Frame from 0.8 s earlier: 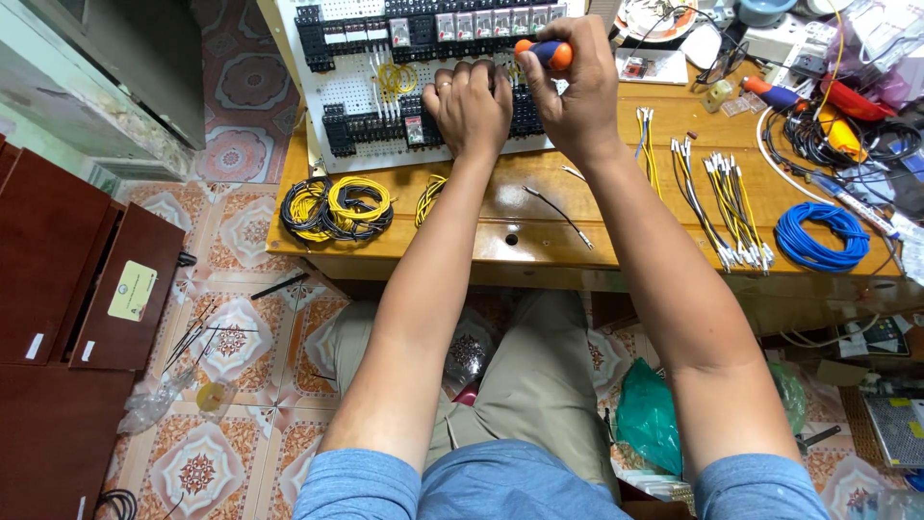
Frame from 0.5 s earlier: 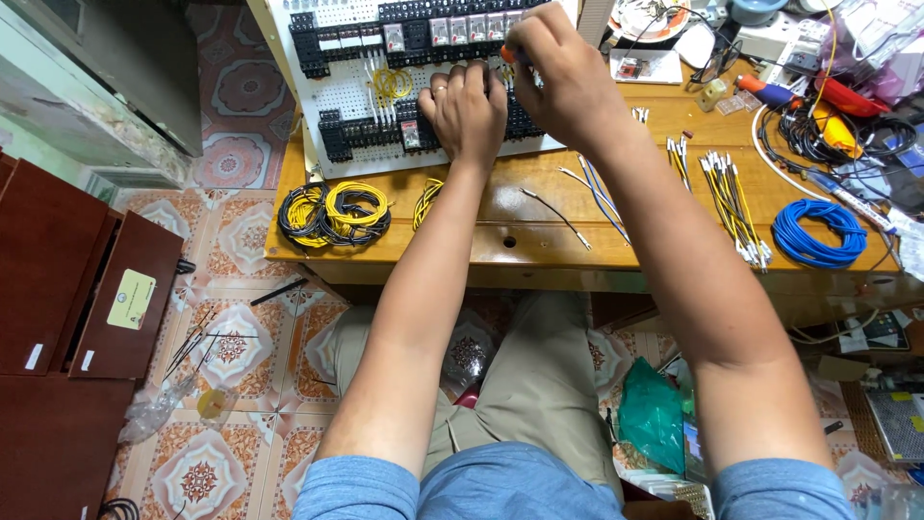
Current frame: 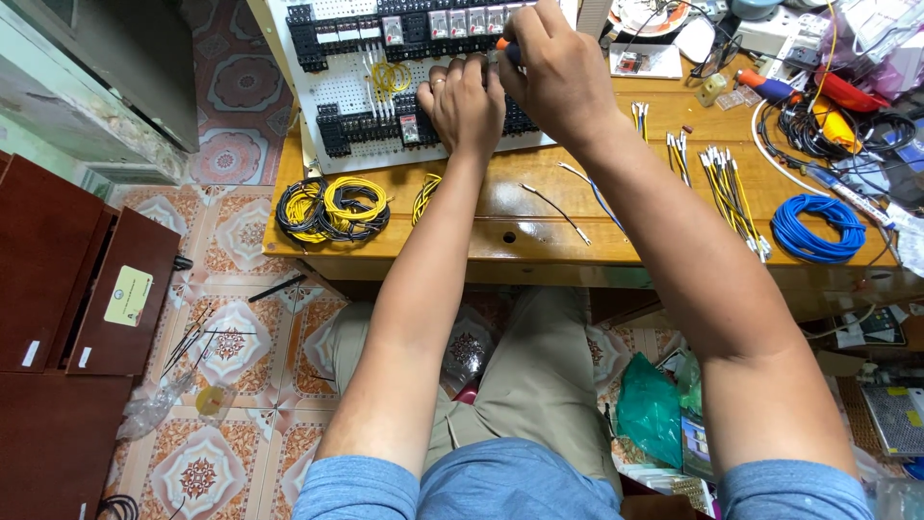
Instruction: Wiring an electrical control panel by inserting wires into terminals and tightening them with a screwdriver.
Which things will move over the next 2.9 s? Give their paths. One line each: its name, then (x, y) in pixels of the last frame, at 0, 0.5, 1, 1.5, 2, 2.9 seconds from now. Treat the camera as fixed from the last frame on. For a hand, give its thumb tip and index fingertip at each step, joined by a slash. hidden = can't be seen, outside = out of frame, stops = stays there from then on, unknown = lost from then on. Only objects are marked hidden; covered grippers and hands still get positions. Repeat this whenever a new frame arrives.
orange and blue screwdriver: (507, 48) (539, 97) (529, 97) (510, 104) (505, 101) (688, 232)
left hand: (489, 67)/(486, 69) (475, 77)/(482, 72) (485, 78)/(470, 62) (483, 78)/(473, 67) (482, 78)/(473, 70) (544, 177)/(553, 164)
right hand: (505, 49)/(521, 38) (536, 93)/(552, 85) (528, 103)/(539, 98) (512, 103)/(525, 108) (516, 110)/(520, 108) (659, 218)/(666, 220)

